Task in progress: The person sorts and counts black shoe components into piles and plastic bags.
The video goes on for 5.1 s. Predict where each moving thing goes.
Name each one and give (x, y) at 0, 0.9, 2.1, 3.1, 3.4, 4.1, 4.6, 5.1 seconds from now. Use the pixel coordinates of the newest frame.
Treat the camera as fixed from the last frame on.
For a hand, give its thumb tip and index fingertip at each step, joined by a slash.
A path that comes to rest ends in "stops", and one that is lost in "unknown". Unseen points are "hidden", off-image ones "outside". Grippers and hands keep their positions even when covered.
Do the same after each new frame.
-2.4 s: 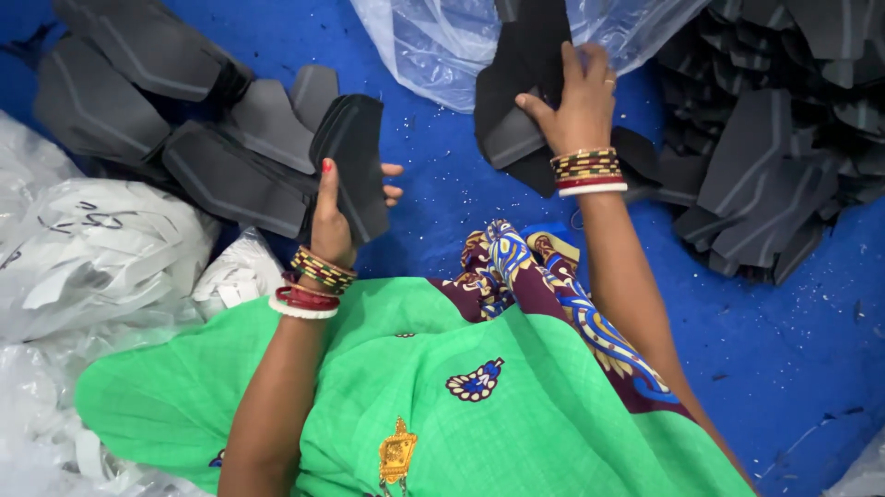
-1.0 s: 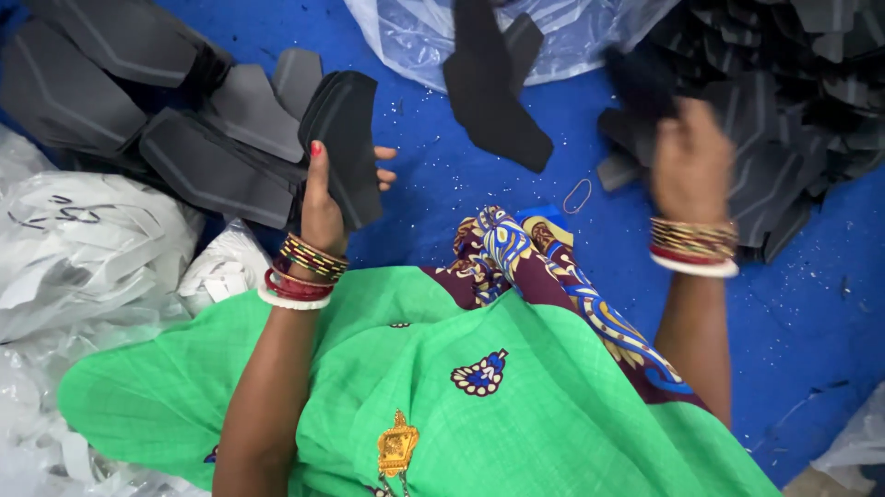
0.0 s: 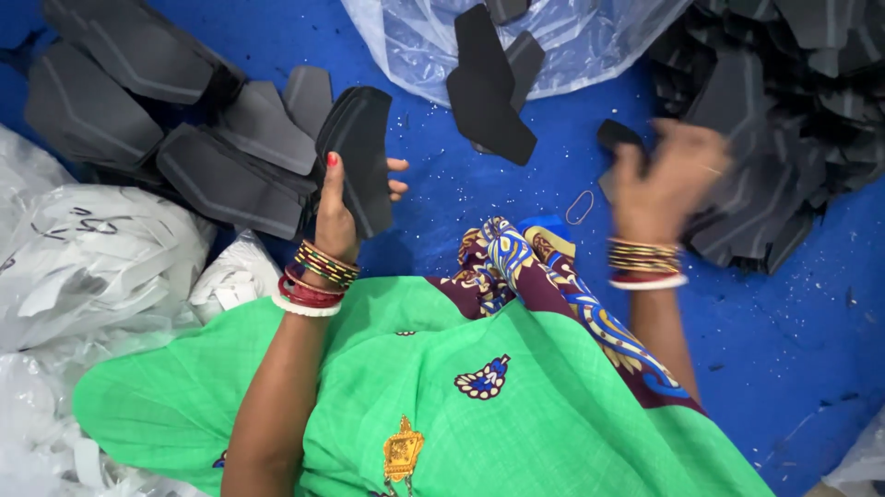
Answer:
stack of black shoe pieces: (357, 155) (365, 149) (356, 161) (363, 205) (347, 187) (371, 228) (352, 165) (347, 159)
large clear plastic bag: (553, 30) (553, 30) (553, 30) outside outside outside outside outside
black shoe piece: (491, 119) (734, 126) (687, 143) hidden hidden hidden hidden hidden
black shoe piece: (481, 44) (481, 44) (503, 105) hidden hidden hidden hidden hidden
left hand: (328, 151)/(393, 159) (334, 148)/(398, 156) (326, 156)/(388, 159) (331, 188)/(386, 196) (314, 171)/(373, 183) (333, 220)/(390, 219) (317, 154)/(383, 162) (317, 152)/(378, 158)
right hand: (630, 154)/(659, 127) (678, 148)/(695, 127) (518, 100)/(504, 53) outside outside outside outside (500, 126)/(531, 102)

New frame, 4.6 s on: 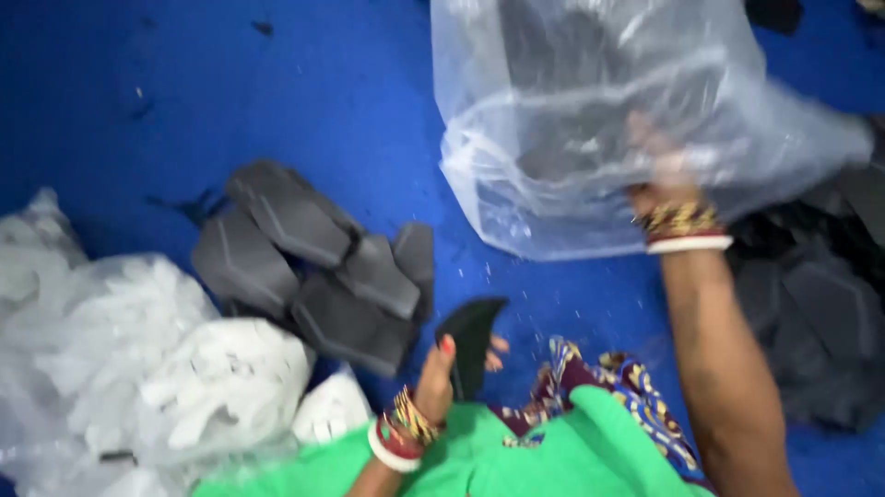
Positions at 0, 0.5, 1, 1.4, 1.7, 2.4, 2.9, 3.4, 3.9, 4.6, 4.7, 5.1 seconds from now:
stack of black shoe pieces: (470, 342) (468, 340) (452, 353) (455, 343) (452, 337) (451, 331) (450, 335) (462, 329) (449, 332) (454, 330) (458, 325) (427, 303)
large clear plastic bag: (608, 97) (670, 378) stops
dark gray shoe piece: hidden hidden hidden (607, 227) (614, 229) (794, 290) (815, 320) (815, 320) hidden hidden hidden hidden
dark gray shoe piece: hidden hidden hidden hidden hidden (610, 278) (602, 274) (838, 340) stops
dark gray shoe piece: hidden hidden hidden hidden hidden hidden hidden hidden (569, 255) (551, 273) (520, 288) (424, 283)
tan rubber band: hidden hidden hidden (622, 397) (622, 397) (622, 397) (622, 397) (600, 325) (591, 302) (580, 276) stops
left hand: (444, 340)/(493, 332) (446, 342)/(491, 332) (432, 344)/(481, 341) (434, 340)/(489, 341) (427, 332)/(488, 338) (429, 332)/(484, 332) (425, 335)/(483, 335) (437, 324)/(491, 327) (425, 324)/(482, 328) (444, 331)/(482, 325) (452, 336)/(484, 325) (450, 318)/(447, 299)
right hand: (626, 147)/(625, 128) (595, 286)/(624, 262) (546, 251)/(589, 208) (585, 285)/(608, 266) (642, 284)/(641, 268) (805, 312)/(825, 279) (632, 275)/(625, 255) (564, 275)/(598, 247) (574, 293)/(592, 248) (569, 311)/(567, 302) (546, 325)/(546, 318) (524, 350)/(544, 339)

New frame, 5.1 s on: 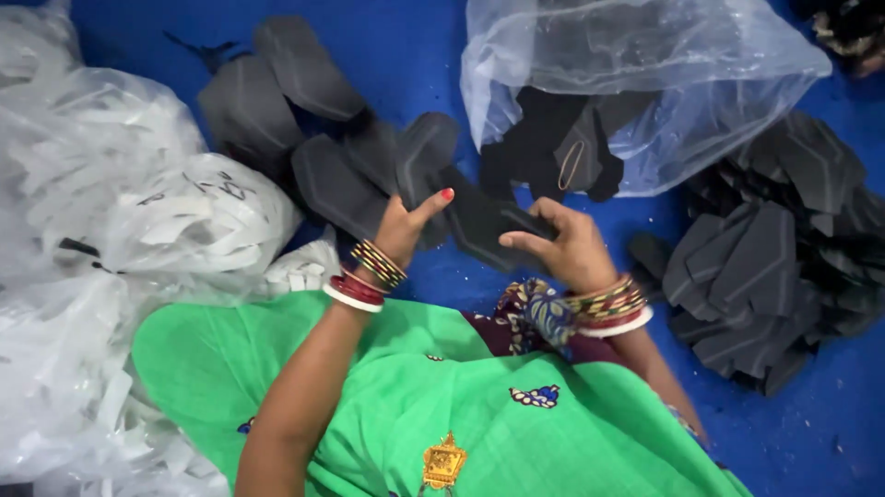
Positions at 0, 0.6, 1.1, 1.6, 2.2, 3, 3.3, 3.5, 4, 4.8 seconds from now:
stack of black shoe pieces: (423, 179) (416, 175) (416, 183) (421, 182) (427, 180) (423, 181) (427, 185) (429, 187) (422, 189) (445, 192)
dark gray shoe piece: (426, 159) (421, 171) (421, 184) (425, 182) hidden hidden hidden hidden hidden hidden
dark gray shoe piece: (491, 228) (510, 170) (770, 237) (814, 246) stops
black shoe piece: (498, 163) (498, 163) (498, 163) (556, 215) (489, 183) (483, 182) (492, 185) (497, 187) (488, 189) (527, 226)
dark gray shoe piece: hidden hidden hidden hidden (572, 119) (572, 181) (726, 212) (718, 228) stops
black shoe piece: hidden hidden hidden hidden hidden (555, 119) (555, 119) (555, 119) (555, 118) (605, 180)
left hand: (444, 193)/(441, 187) (463, 208)/(447, 180) (411, 181)/(450, 197) (405, 177)/(446, 192) (439, 197)/(455, 198) (409, 174)/(451, 177) (415, 178)/(458, 181) (411, 181)/(457, 185) (407, 182)/(454, 190) (424, 176)/(476, 194)
right hand: (506, 231)/(526, 227) (505, 207)/(506, 189) (722, 240)/(774, 230) (509, 206)/(529, 188) (547, 129)/(561, 107) (610, 181)/(616, 173) (707, 205)/(743, 183) (559, 148)/(543, 104) (540, 144)/(513, 128) (551, 212)/(587, 185)

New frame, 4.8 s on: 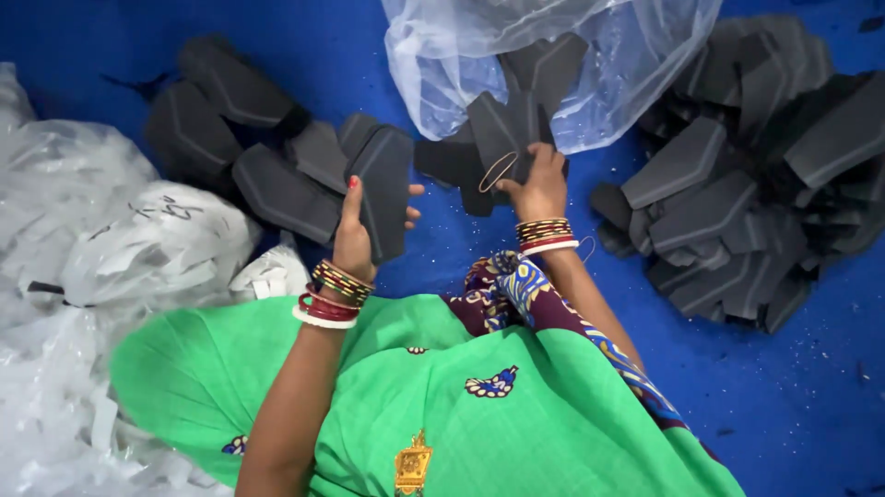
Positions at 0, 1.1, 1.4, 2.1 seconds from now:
stack of black shoe pieces: (378, 186) (389, 201) (393, 203) (382, 208)
black shoe piece: (383, 191) (382, 225) hidden hidden
black shoe piece: (526, 138) (372, 168) (360, 200) (375, 202)
left hand: (351, 175)/(411, 182) (361, 183)/(419, 184) (353, 192)/(428, 192) (400, 208)/(419, 218)
right hand: (501, 185)/(529, 150) (466, 129)/(455, 120) (418, 163)/(412, 125) (507, 171)/(528, 147)

